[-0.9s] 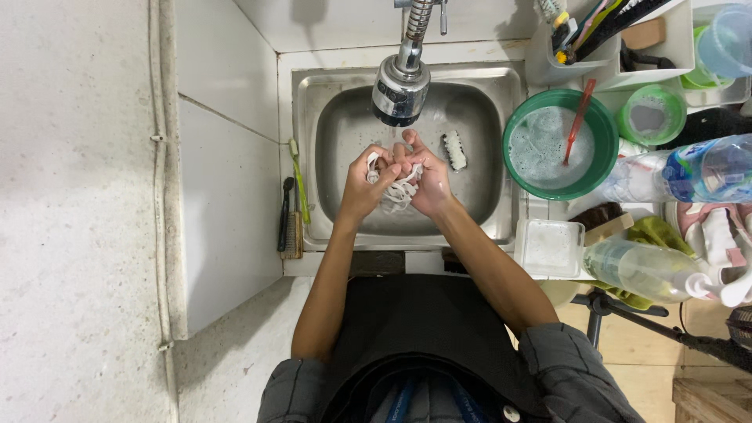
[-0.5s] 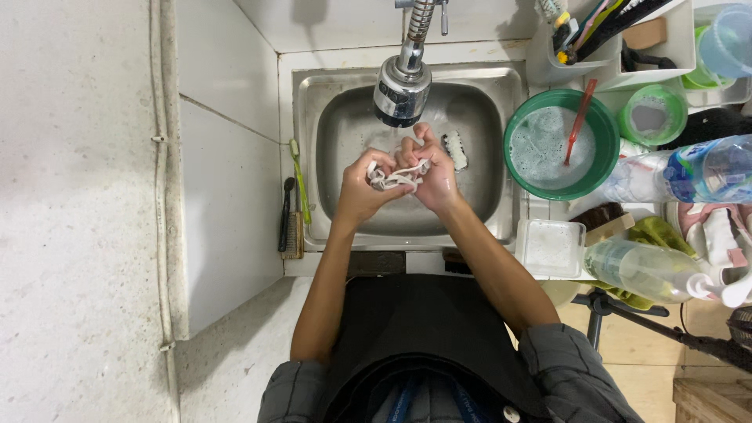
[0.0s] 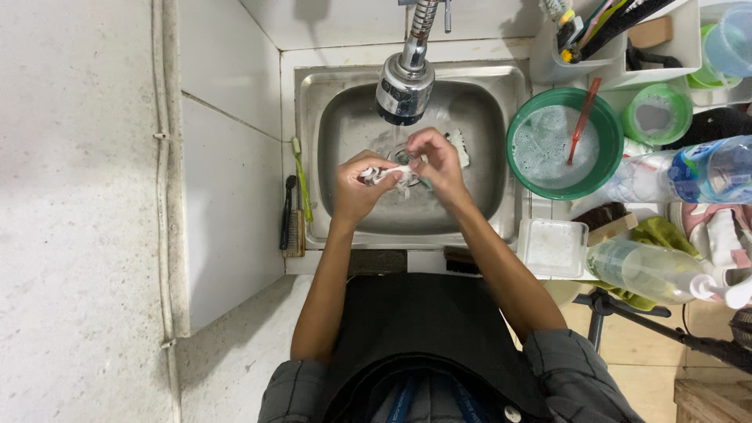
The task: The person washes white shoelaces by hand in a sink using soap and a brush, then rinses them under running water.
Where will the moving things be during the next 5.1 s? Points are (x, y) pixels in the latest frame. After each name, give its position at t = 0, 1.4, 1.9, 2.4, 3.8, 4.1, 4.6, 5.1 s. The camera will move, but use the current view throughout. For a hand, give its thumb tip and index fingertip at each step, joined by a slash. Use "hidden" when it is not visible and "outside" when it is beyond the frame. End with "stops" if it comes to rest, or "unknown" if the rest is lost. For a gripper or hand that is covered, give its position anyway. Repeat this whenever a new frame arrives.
bunch of white shoelaces: (389, 176) hidden (377, 159) hidden (379, 163) (380, 164) (386, 170) (384, 172)
left hand: (405, 172)/(397, 166) (397, 149)/(398, 154) (376, 134)/(396, 133) (394, 137)/(406, 137) (356, 134)/(382, 128) (379, 138)/(396, 140) (359, 164)/(375, 143) (378, 156)/(388, 158)
right hand: (407, 162)/(411, 148) (399, 141)/(387, 147) (366, 167)/(368, 160) (401, 143)/(392, 157) (381, 173)/(382, 151) (376, 158)/(390, 177) (382, 139)/(384, 165) (389, 147)/(393, 157)

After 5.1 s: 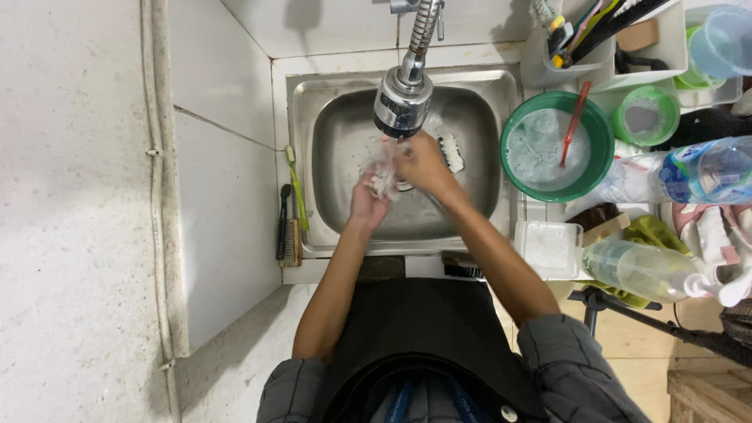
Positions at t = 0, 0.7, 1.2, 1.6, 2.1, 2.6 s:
left hand: (375, 162)/(385, 164) (368, 147)/(374, 165) (376, 157)/(386, 170) (381, 163)/(392, 174) (367, 156)/(383, 150) (378, 148)/(382, 162)
right hand: (387, 155)/(391, 164) (385, 143)/(372, 151) (373, 160)/(361, 146) (376, 157)/(371, 160) (372, 155)/(361, 163) (373, 158)/(369, 169)

